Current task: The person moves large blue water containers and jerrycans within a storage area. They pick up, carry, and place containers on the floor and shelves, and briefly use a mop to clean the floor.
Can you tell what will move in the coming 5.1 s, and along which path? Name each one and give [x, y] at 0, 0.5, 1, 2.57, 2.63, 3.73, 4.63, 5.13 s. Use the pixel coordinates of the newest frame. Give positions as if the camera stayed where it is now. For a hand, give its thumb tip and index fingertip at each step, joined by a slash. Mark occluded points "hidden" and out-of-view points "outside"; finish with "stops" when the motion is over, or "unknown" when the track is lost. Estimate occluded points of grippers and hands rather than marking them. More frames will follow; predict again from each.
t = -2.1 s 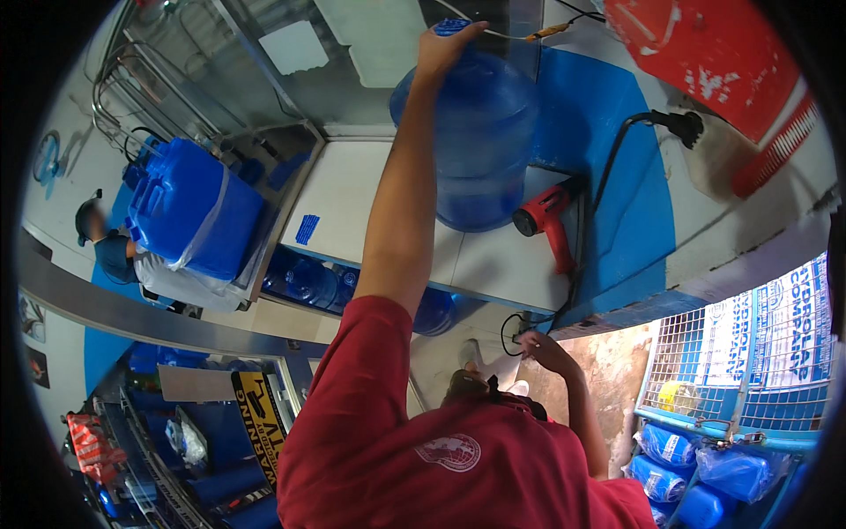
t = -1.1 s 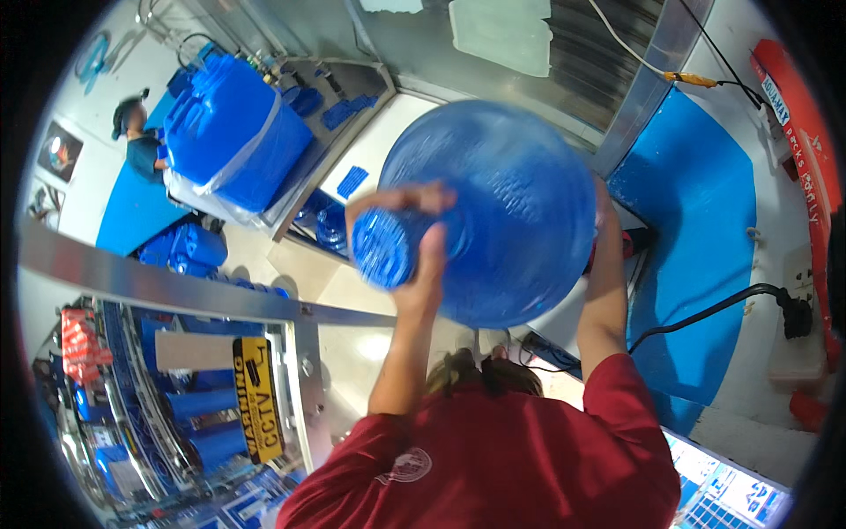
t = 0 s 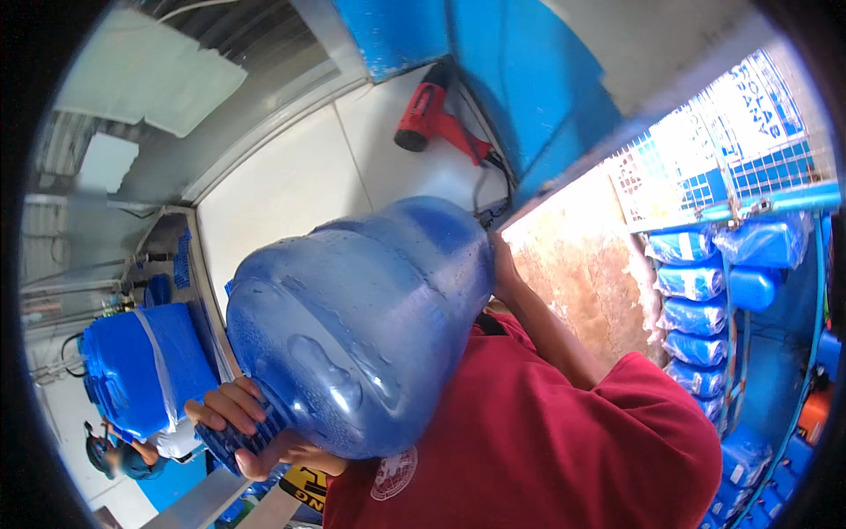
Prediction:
round blue water jug with sealed cap: [360, 324] [477, 344] [589, 323] [617, 200] [614, 205] [600, 198] [616, 197] [617, 196]
left hand: [243, 455]/[217, 421] [428, 404]/[408, 380] [658, 310]/[655, 287] [665, 151]/[659, 140] [660, 158]/[655, 146] [624, 170]/[617, 161] [639, 196]/[642, 191] [644, 193]/[642, 186]
right hand: [486, 235]/[466, 244] [571, 301]/[556, 306] [625, 354]/[618, 342] [636, 222]/[627, 217] [632, 222]/[623, 218] [619, 204]/[611, 205] [645, 220]/[631, 217] [647, 219]/[633, 216]

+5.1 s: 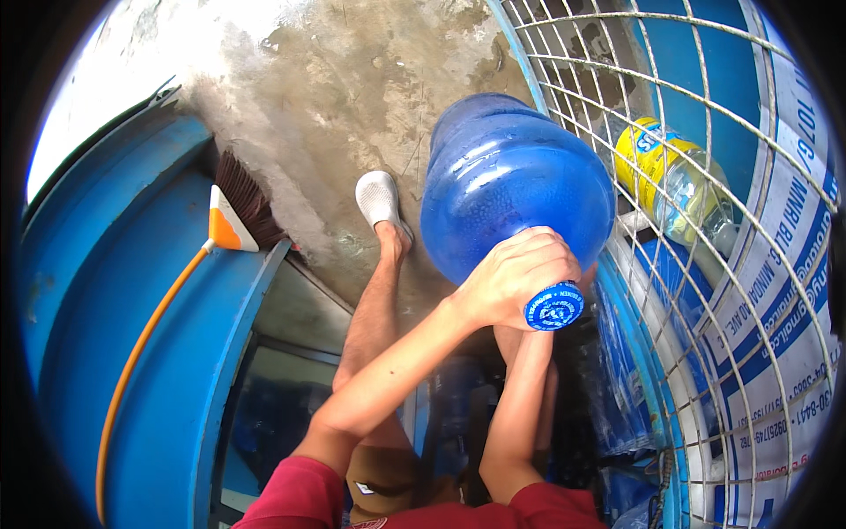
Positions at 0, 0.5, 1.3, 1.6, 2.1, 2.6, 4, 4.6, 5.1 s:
left hand: [566, 303]/[573, 276] [517, 296]/[533, 239] [325, 510]/[320, 503] outside outside outside outside outside outside
right hand: [591, 267]/[562, 235] [591, 252]/[594, 247] [447, 357]/[458, 341] [375, 410]/[383, 397] [318, 431]/[311, 416] [199, 486]/[193, 483] [178, 460]/[174, 458] [241, 505]/[238, 499] [249, 507]/[245, 501]

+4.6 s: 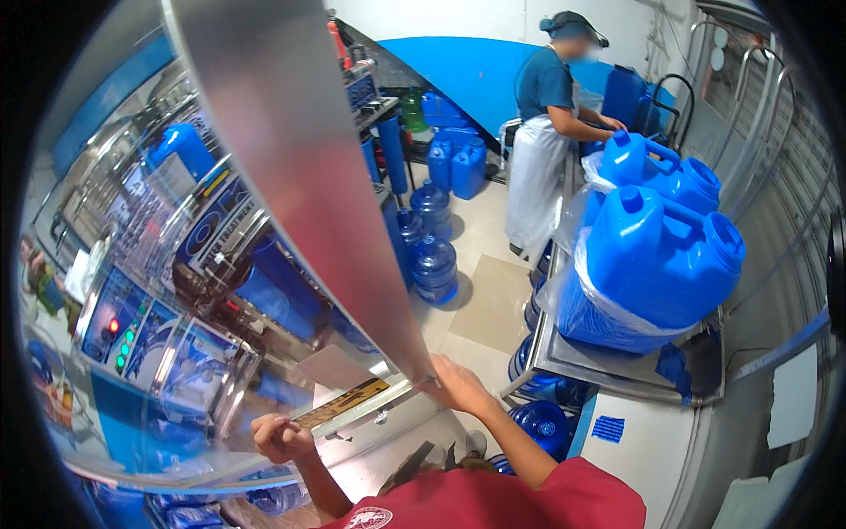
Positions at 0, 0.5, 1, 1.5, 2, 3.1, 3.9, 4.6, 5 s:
aluminium-framed glass door with CCTV sticker: [284, 390] [273, 410] [245, 479] [218, 526] [222, 528] [262, 441] [210, 509] stops
left hand: [279, 427]/[280, 421] [317, 443]/[318, 447] [233, 485]/[235, 483] [242, 490]/[205, 473] [242, 492]/[204, 472] outside/[270, 527] outside outside/[185, 526] outside/[175, 527]
right hand: [417, 386]/[428, 358] [399, 440]/[411, 412] [415, 443]/[442, 433] [457, 450]/[464, 440] [470, 432]/[473, 428] [447, 422]/[462, 422] outside [173, 509]/[173, 508] [136, 464]/[137, 463]

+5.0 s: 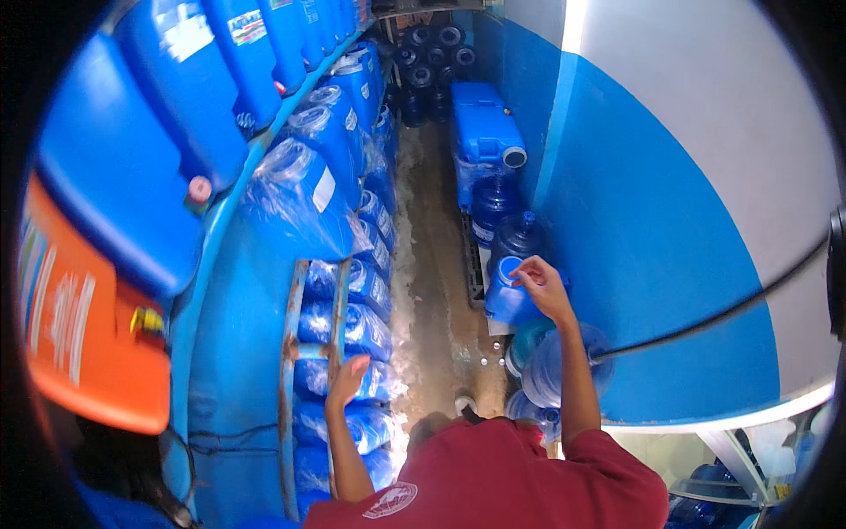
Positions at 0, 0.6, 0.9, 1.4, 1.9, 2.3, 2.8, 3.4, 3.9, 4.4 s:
blue jerrycan with handwritten mark on lid: [476, 99] [476, 99] [476, 99] [476, 99] [476, 99] [476, 99] [476, 99] [476, 99] [476, 98] [480, 130]
left hand: [366, 365]/[369, 359] [376, 218]/[377, 212] [380, 141]/[383, 136] [386, 161]/[388, 159] [395, 80]/[396, 80] [378, 69]/[374, 67] [422, 77]/[422, 74] [459, 105]/[470, 107] [457, 104]/[465, 104] [448, 103]/[453, 103]
right hand: [519, 273]/[519, 272] [473, 193]/[472, 191] [492, 170]/[491, 169] [461, 124]/[458, 124] [480, 122]/[482, 125] [491, 117]/[495, 118] [466, 107]/[468, 106] [469, 133]/[474, 134] [461, 113]/[470, 112] [487, 143]/[488, 152]

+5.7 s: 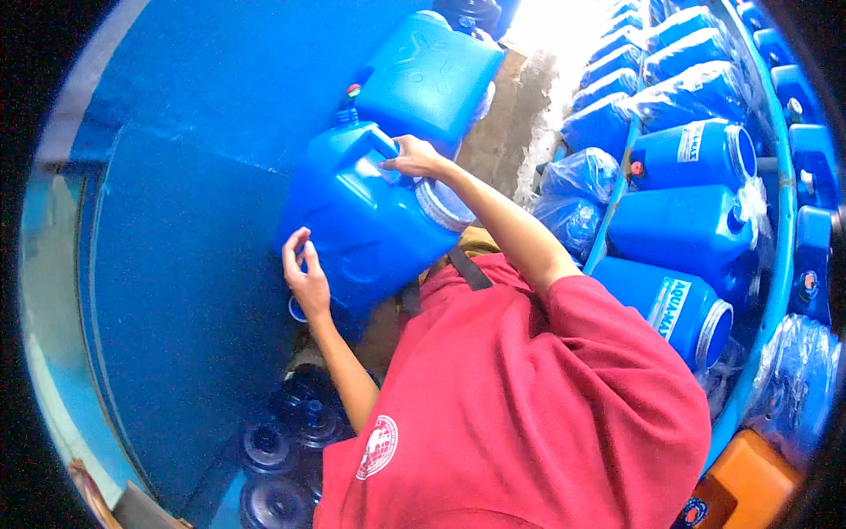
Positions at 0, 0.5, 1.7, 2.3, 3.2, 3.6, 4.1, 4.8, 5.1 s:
blue jerrycan with handwritten mark on lid: [370, 218] [361, 218] [352, 212] [353, 213] [352, 224] [349, 228] [350, 233] [347, 296] [384, 353]
left hand: [307, 245]/[304, 232] [370, 252]/[358, 245] [384, 218]/[386, 224] [379, 213]/[389, 236] [407, 227]/[400, 258] [632, 442]/[641, 461] [630, 447]/[640, 458] [531, 299]/[527, 311] [474, 247]/[465, 276]
right hand: [379, 170]/[384, 157] [375, 163]/[376, 163] [439, 171]/[396, 149] [435, 158]/[382, 151] [426, 172]/[375, 172] [386, 156]/[376, 165] [391, 166]/[380, 167] [371, 233]/[364, 226] [442, 284]/[439, 287]

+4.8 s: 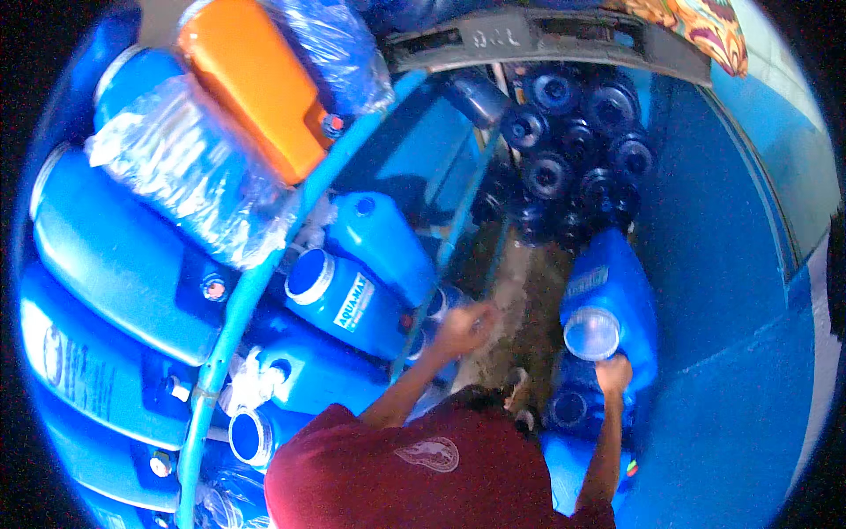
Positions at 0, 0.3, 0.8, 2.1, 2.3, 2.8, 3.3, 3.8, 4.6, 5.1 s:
blue jerrycan with handwritten mark on lid: [608, 307] [581, 266] [568, 310] [597, 334] [601, 325] [592, 370] [536, 503] outside [383, 467] [396, 456]
blue jerrycan with red and green tap: [575, 473] [575, 473] [575, 473] [542, 521] outside outside outside outside outside outside
left hand: [489, 318]/[489, 309] [532, 354]/[536, 331] [546, 347]/[569, 334] [589, 328]/[579, 324] [595, 326]/[585, 323] [576, 392]/[570, 388] [502, 521]/[499, 517] [352, 521]/outside [512, 517]/[504, 509] [541, 489]/[542, 487]
right hand: [601, 357]/[607, 363] [552, 322]/[551, 321] [549, 337]/[552, 337] outside outside outside outside outside [396, 525]/outside [402, 513]/[397, 521]

